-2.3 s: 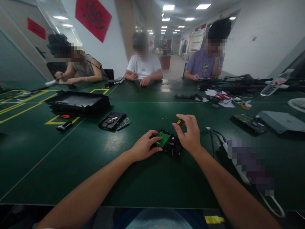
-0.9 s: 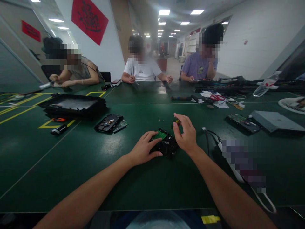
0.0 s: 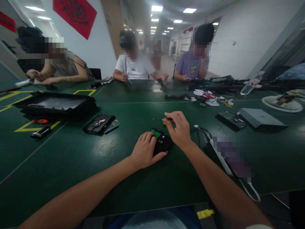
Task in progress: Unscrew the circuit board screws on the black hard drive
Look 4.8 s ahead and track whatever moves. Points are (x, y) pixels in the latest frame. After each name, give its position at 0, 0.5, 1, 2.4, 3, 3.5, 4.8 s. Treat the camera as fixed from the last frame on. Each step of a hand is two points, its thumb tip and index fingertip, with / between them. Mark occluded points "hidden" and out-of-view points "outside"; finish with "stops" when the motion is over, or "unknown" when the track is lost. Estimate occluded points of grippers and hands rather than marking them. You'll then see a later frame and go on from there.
yellow and black screwdriver: (164, 125) (161, 119) (164, 121) (164, 122) (164, 120) (165, 121) (164, 119)
left hand: (166, 153)/(158, 142) (163, 152)/(159, 141) (149, 135)/(149, 130) (144, 134)/(143, 136) stops
right hand: (165, 119)/(164, 115) (162, 112)/(159, 109) (166, 116)/(166, 110) (161, 122)/(162, 112) (162, 121)/(163, 111) (162, 121)/(165, 112) (165, 120)/(165, 109)

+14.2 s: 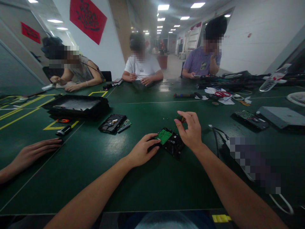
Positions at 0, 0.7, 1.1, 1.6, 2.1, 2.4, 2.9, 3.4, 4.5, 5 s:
left hand: (157, 148)/(162, 140) (157, 147)/(162, 140) (157, 147)/(162, 140) (157, 148)/(162, 141) (161, 150)/(163, 141) (167, 152)/(166, 143) (177, 159)/(175, 141) (178, 154)/(175, 138) (161, 137)/(164, 133) (160, 136)/(163, 133)
right hand: (177, 120)/(177, 111) (178, 120)/(178, 111) (178, 120)/(178, 109) (177, 115)/(175, 114) (182, 116)/(180, 112) (175, 123)/(178, 113) (174, 123)/(177, 111) (174, 123)/(177, 110) (178, 122)/(186, 106) (177, 122)/(186, 107)

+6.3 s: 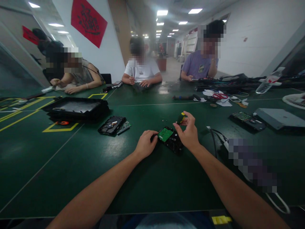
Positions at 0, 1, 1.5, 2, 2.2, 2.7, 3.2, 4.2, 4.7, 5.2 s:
yellow and black screwdriver: (179, 120) (180, 120) (179, 119) (179, 120) (179, 120) (178, 122) (177, 124) (167, 120) stops
black hard drive with green circuit board: (171, 140) (170, 140) (169, 139) (169, 139) (169, 139) (168, 140) (164, 137) stops
left hand: (155, 136)/(158, 134) (155, 137)/(158, 134) (180, 159)/(180, 142) (181, 159)/(178, 145) (182, 161)/(176, 146) (182, 161)/(175, 148) (169, 148)/(168, 144) (169, 149)/(166, 137) stops
right hand: (175, 124)/(184, 111) (177, 123)/(184, 109) (177, 123)/(182, 109) (178, 123)/(180, 111) (178, 123)/(180, 111) (180, 121)/(180, 113) (184, 119)/(181, 116) (165, 112)/(167, 113) (167, 112)/(168, 113) (171, 112)/(169, 113)

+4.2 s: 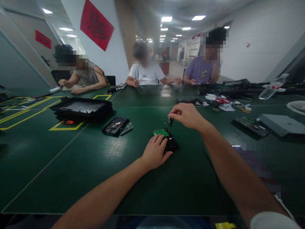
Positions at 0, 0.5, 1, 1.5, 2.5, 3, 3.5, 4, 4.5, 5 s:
left hand: (172, 152)/(169, 140) (171, 152)/(169, 139) (172, 152)/(169, 139) (171, 152)/(169, 139) (171, 153)/(169, 139) (171, 152)/(169, 139) (171, 153)/(170, 140) (171, 152)/(169, 139) (171, 149)/(168, 138) (156, 135)/(157, 129)
right hand: (169, 115)/(171, 116) (171, 115)/(172, 116) (175, 115)/(172, 116) (174, 116)/(170, 115) (167, 111)/(168, 122) (167, 116)/(172, 120) (168, 112)/(167, 120) (167, 116)/(167, 120) (166, 113)/(168, 118) (166, 116)/(171, 118)

